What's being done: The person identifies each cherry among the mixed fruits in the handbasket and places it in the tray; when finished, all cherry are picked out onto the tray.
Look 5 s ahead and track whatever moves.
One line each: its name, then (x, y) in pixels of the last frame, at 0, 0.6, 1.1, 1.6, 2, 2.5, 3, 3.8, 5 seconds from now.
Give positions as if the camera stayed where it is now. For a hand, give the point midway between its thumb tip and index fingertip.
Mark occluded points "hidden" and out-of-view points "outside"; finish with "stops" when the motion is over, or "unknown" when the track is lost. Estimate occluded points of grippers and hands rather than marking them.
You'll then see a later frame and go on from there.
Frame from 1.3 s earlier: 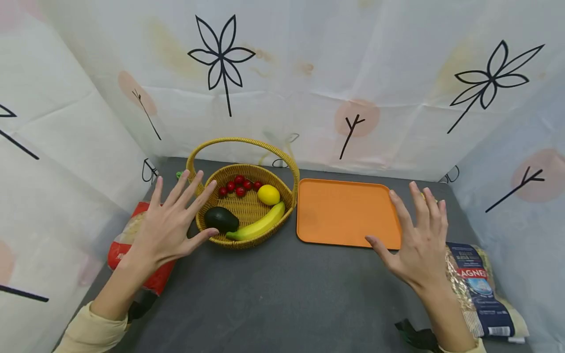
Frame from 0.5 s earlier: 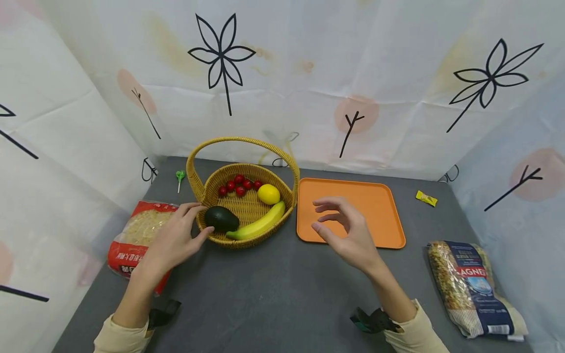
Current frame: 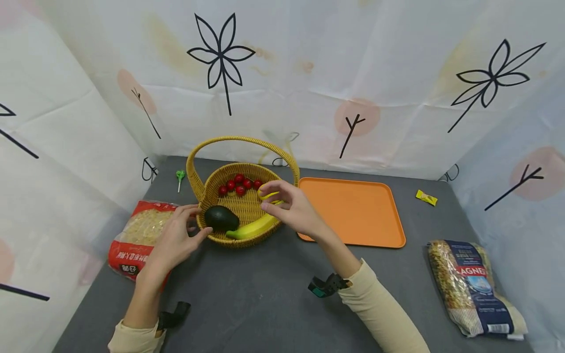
red cherry: (240, 190) (240, 190) (240, 190) (235, 192) (234, 193) (232, 195) (238, 184) (273, 196) (312, 184)
right hand: (260, 200) (239, 175) (237, 178) (234, 188) (230, 191) (229, 195) (235, 186) (269, 197) (309, 184)

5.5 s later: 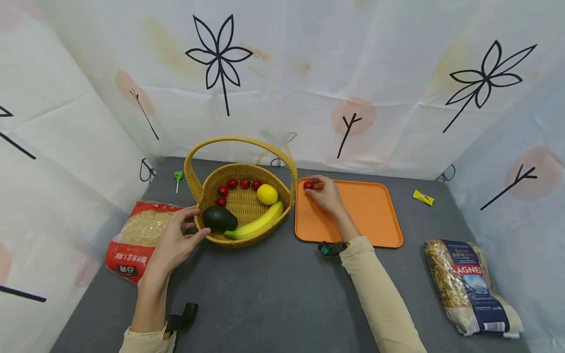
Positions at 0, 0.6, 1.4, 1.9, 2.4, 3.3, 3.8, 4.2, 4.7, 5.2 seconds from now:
red cherry: (221, 201) (221, 201) (221, 201) (221, 201) (221, 201) (219, 201) (223, 190) (229, 186) (290, 187) (335, 177)
right hand: (306, 185) (309, 179) (297, 184) (237, 195) (220, 193) (215, 200) (219, 190) (225, 187) (286, 188) (335, 174)

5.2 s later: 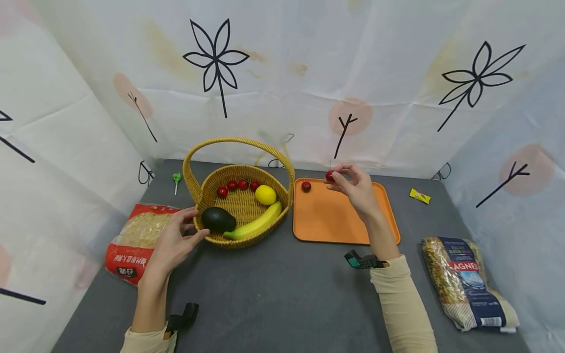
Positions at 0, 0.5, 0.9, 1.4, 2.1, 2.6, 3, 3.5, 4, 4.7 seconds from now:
red cherry: (331, 176) (329, 184) (324, 186) stops
right hand: (331, 173) (326, 183) (323, 184) (325, 182) (323, 173) (290, 190) (244, 195) (224, 186) (219, 190) (214, 194)

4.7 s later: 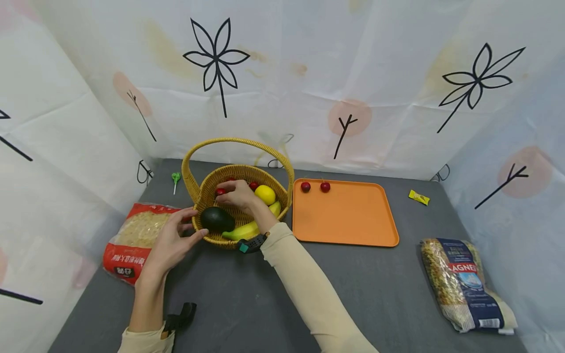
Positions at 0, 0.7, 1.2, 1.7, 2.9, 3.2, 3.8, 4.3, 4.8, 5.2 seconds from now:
red cherry: (220, 193) (230, 181) (265, 190) (325, 176) (343, 187) stops
right hand: (213, 193) (223, 181) (262, 193) (323, 178) (342, 188) (344, 183) (321, 187) (265, 200) (226, 183) (222, 181)

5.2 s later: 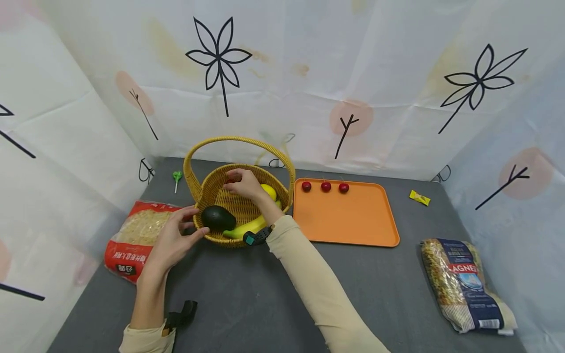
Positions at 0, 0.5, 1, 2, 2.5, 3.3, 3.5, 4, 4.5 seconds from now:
red cherry: (230, 184) (229, 184) (225, 183) (296, 185) (311, 196) (305, 204) stops
right hand: (223, 180) (222, 186) (218, 186) (292, 190) (307, 198) (303, 204) (306, 202) (309, 190) (270, 203)

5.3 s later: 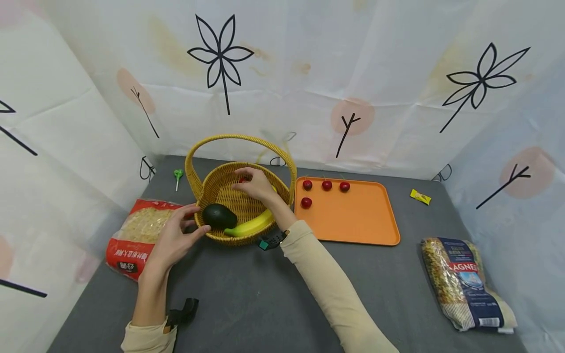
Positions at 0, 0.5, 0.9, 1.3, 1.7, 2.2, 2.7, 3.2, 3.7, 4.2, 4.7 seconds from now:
red cherry: (245, 180) (236, 183) (233, 182) (231, 183) (230, 182) (233, 179) (284, 191) (329, 184) (333, 198) (328, 201) (327, 201)
right hand: (231, 180) (230, 183) (229, 182) (227, 183) (225, 183) (229, 178) (276, 193) (327, 184) (328, 198) stops

